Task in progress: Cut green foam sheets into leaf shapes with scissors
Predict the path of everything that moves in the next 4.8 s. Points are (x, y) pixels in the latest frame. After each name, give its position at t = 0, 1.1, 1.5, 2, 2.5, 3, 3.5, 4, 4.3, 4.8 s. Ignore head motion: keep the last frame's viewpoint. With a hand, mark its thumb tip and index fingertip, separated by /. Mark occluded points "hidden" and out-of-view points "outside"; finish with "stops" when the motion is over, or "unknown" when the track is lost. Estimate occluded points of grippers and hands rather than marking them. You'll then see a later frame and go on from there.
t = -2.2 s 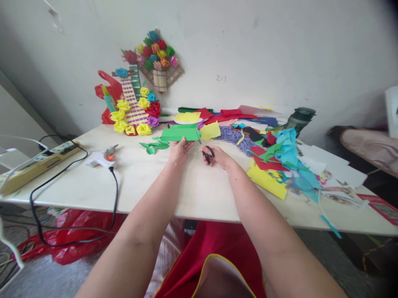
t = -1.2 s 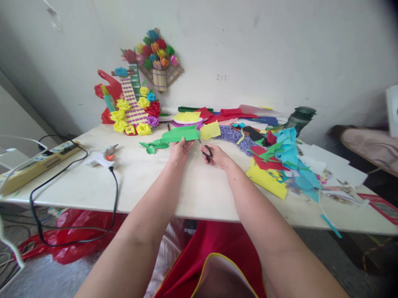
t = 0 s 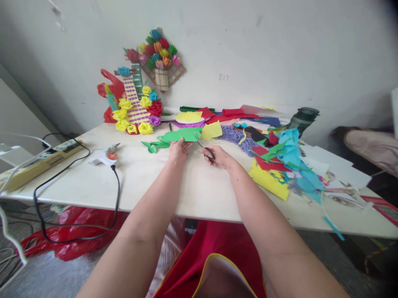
green foam sheet: (185, 134) (189, 134) (190, 134) (191, 135) (196, 132) (196, 134) stops
right hand: (200, 150)/(204, 154) (202, 155)/(206, 158) (202, 156)/(207, 158) (203, 156)/(205, 159) (202, 156)/(204, 160) (202, 156)/(204, 160) (204, 157)/(204, 161) stops

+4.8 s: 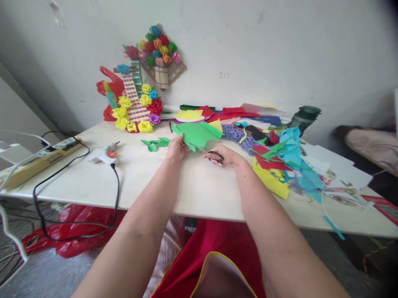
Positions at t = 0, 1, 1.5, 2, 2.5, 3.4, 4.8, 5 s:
green foam sheet: (197, 134) (202, 133) (202, 134) (203, 133) (204, 133) (203, 135) (213, 132) (215, 130)
left hand: (184, 134)/(184, 135) (186, 135)/(187, 134) (186, 136)/(187, 135) (186, 135)/(187, 135) (185, 136)/(186, 133) (185, 136)/(186, 134) (194, 138)/(194, 140) (198, 142)/(198, 143)
right hand: (205, 158)/(204, 160) (202, 157)/(204, 160) (204, 158)/(204, 160) (204, 159)/(204, 160) (203, 158)/(208, 161) (203, 157)/(206, 156) (203, 153)/(211, 155) (201, 151)/(210, 154)

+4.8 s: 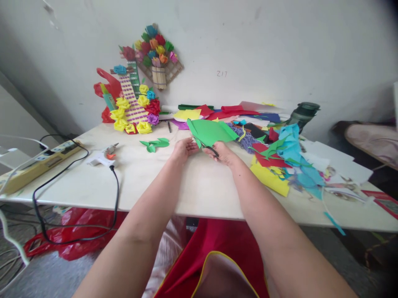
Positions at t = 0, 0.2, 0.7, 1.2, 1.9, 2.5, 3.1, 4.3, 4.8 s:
green foam sheet: (211, 132) (213, 130) (217, 133) (219, 137) stops
black-handled scissors: (208, 148) (208, 148) (207, 148) (207, 152) (204, 157) stops
green foam leaf cutout: hidden hidden (194, 140) (195, 140) (202, 144) (205, 146) (208, 149) (209, 148) (211, 148)
left hand: (192, 138)/(193, 140) (197, 142)/(197, 143) (198, 143)/(197, 144) (196, 140)/(194, 141) (202, 142)/(199, 145) (205, 145)/(202, 149) (209, 147)/(206, 151) (211, 147)/(203, 152) (212, 150)/(203, 155)
right hand: (202, 153)/(210, 154) (200, 151)/(209, 153) (197, 151)/(205, 151) (201, 152)/(208, 151) (207, 143)/(207, 145) (207, 145)/(207, 145) (208, 146)/(212, 147) (207, 141)/(213, 147) (210, 138)/(215, 146)

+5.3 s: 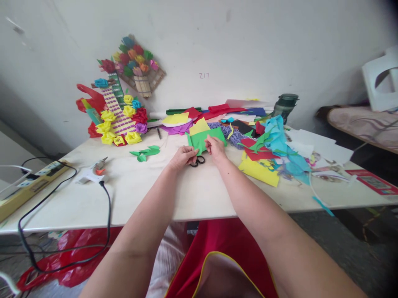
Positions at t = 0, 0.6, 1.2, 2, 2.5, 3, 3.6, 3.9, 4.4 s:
black-handled scissors: (197, 160) (197, 160) (197, 160) (197, 160) (192, 156) (193, 155) (203, 142) (205, 141) (198, 152)
green foam leaf cutout: (200, 151) (193, 148) (178, 136) hidden hidden hidden hidden hidden hidden
left hand: (200, 151)/(194, 158) (195, 144)/(191, 153) (181, 140)/(179, 144) (177, 143)/(176, 144) (182, 144)/(180, 145) unknown
right hand: (206, 134)/(205, 142) (194, 146)/(195, 151) (192, 145)/(194, 149) (198, 146)/(197, 148) (191, 158)/(193, 152) (201, 161)/(191, 154) (201, 152)/(197, 147) (202, 150)/(198, 148) (194, 154)/(200, 153)

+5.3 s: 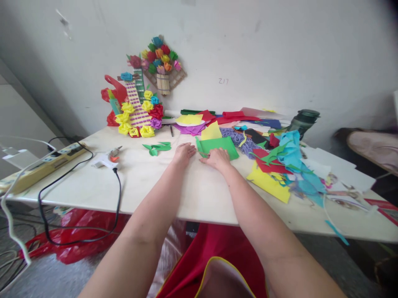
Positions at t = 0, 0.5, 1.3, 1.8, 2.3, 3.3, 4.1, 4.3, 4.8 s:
green foam sheet: (218, 147) (219, 149) (194, 134) (194, 137) (193, 133) (190, 139) (187, 137) stops
black-handled scissors: (206, 156) (207, 155) (225, 146) (219, 151) (219, 151) (214, 152) (199, 164) stops
left hand: (190, 144)/(191, 143) (193, 144)/(193, 144) (192, 141)/(188, 143) (190, 145)/(189, 142) (189, 144)/(185, 144) (185, 143)/(184, 141) (184, 139)/(183, 144) stops
right hand: (201, 159)/(208, 158) (206, 159)/(206, 161) (221, 136)/(216, 143) (209, 148)/(210, 152) (214, 141)/(211, 147) (212, 146)/(210, 149) (196, 158)/(197, 160) (197, 161)/(197, 160) (201, 168)/(199, 166)

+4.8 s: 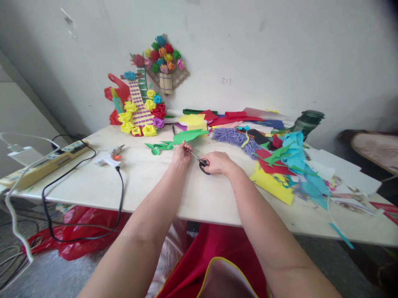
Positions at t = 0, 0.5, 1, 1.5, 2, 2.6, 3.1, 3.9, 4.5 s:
green foam sheet: (188, 136) (187, 136) (190, 137) (197, 138) stops
black-handled scissors: (200, 162) (210, 159) (210, 156) (209, 154) stops
left hand: (184, 138)/(183, 144) (183, 141)/(181, 140) (187, 142)/(186, 140) (193, 143)/(191, 141) (194, 143)/(192, 141) (194, 143)/(193, 140) (194, 143)/(193, 140) (192, 142)/(191, 141) (191, 142)/(190, 141)
right hand: (203, 168)/(201, 165) (205, 163)/(208, 163) (205, 152)/(208, 159) (204, 149)/(206, 156) (205, 147)/(204, 155) (205, 146)/(204, 154) (205, 146)/(204, 154) (204, 149)/(203, 156) (204, 151)/(203, 157)

